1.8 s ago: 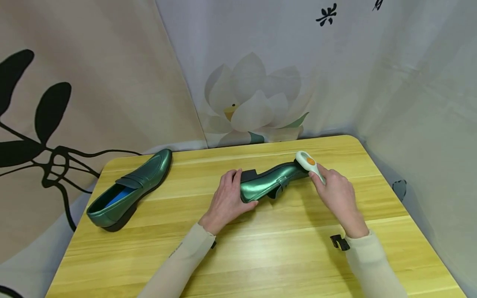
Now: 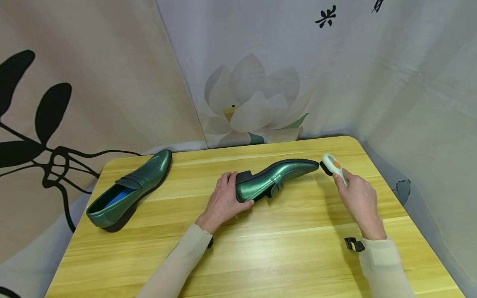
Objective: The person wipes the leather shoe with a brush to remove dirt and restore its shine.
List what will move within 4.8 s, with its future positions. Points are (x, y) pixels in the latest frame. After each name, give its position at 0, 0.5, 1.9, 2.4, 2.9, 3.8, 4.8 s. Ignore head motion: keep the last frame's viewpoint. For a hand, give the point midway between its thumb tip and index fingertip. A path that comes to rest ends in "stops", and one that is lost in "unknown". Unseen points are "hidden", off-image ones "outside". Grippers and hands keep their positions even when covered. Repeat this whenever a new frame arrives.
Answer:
green leather loafer: (271, 180) hidden (263, 178) (260, 169) (247, 171) (251, 170) (206, 177)
white and orange shoe brush: (334, 167) (323, 163) (276, 170) (300, 164) stops
right hand: (334, 171) (320, 167) (276, 175) (299, 168) stops

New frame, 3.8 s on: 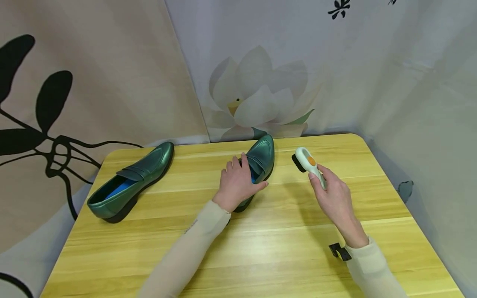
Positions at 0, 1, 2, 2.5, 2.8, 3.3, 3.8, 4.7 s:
green leather loafer: (256, 168) (209, 175) (186, 172) stops
green leather loafer: (133, 181) (133, 181) (133, 181) (133, 181) (134, 178) (131, 175) (134, 148) (241, 151)
white and orange shoe brush: (309, 165) (306, 165) (303, 165) (302, 165) (301, 166) (301, 166) (302, 165) (323, 163)
left hand: (250, 168) (199, 173) (162, 164) (130, 171) (129, 179) (123, 178) (124, 153) (229, 153)
right hand: (308, 169) (305, 169) (303, 170) (302, 170) (301, 171) (300, 170) (302, 170) (322, 169)

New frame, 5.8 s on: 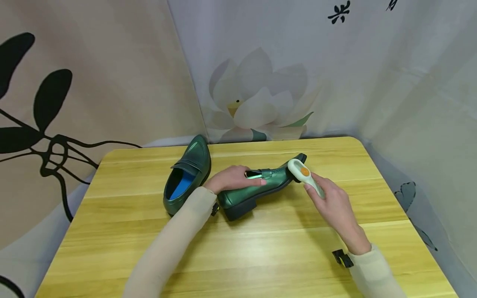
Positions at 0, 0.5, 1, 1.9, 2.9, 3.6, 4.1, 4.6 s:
green leather loafer: (260, 185) (259, 184) (259, 182) (271, 184) (271, 183) (272, 183) (274, 184) (276, 186)
white and orange shoe brush: (304, 175) (302, 172) (300, 172) (300, 177) (280, 192) (283, 194) (264, 195) (255, 198)
left hand: (253, 178) (239, 178) (239, 178) (247, 177) stops
right hand: (303, 180) (301, 177) (299, 177) (298, 182) (280, 193) (283, 195) (265, 197) (259, 198)

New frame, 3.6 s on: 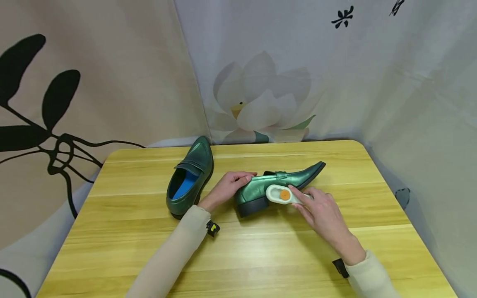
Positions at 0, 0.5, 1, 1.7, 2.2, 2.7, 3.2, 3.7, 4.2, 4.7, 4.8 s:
white and orange shoe brush: (285, 195) (266, 196) (257, 199) (266, 194) (270, 196) (268, 200) (289, 194) (291, 194) (295, 190) (265, 203) (271, 202)
right hand: (285, 196) (267, 198) (261, 199) (267, 196) (272, 197) (271, 201) (290, 194) (293, 195) (295, 193) (268, 204) (273, 204)

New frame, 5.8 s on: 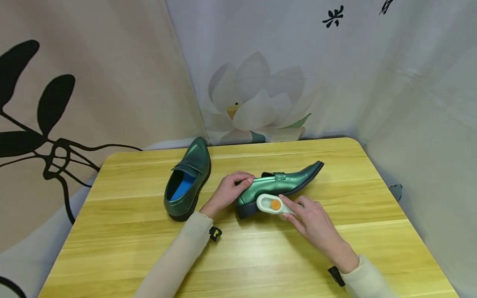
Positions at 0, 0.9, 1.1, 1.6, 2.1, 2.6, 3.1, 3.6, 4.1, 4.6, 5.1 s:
white and orange shoe brush: (275, 205) (313, 187) (326, 174) (326, 173) (332, 167) (331, 168) (330, 163) (316, 170) (301, 178) (282, 185) (282, 174)
left hand: (250, 179) (250, 180) (251, 180) (251, 180) (251, 181) (251, 181) (252, 181) (252, 181) (251, 181) (250, 180) (245, 170)
right hand: (277, 206) (314, 189) (325, 179) (326, 177) (332, 171) (331, 172) (332, 167) (317, 175) (302, 185) (283, 190) (284, 177)

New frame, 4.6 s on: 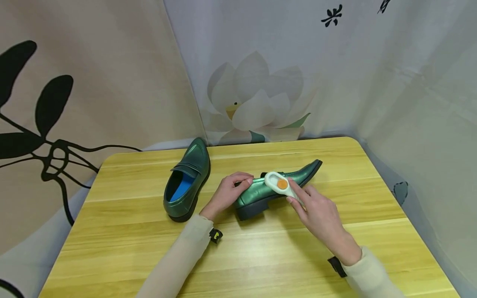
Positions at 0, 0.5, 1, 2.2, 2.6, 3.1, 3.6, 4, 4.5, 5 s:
green leather loafer: (273, 188) (268, 179) (265, 173) stops
white and orange shoe brush: (282, 185) (281, 174) (266, 179) (265, 178) (253, 191) (258, 193) (282, 176) (260, 192) (266, 193) (292, 181)
left hand: (249, 180) (244, 170) (239, 167) stops
right hand: (283, 190) (284, 178) (269, 180) (268, 181) (256, 192) (260, 193) (284, 180) (262, 194) (268, 194) (296, 184)

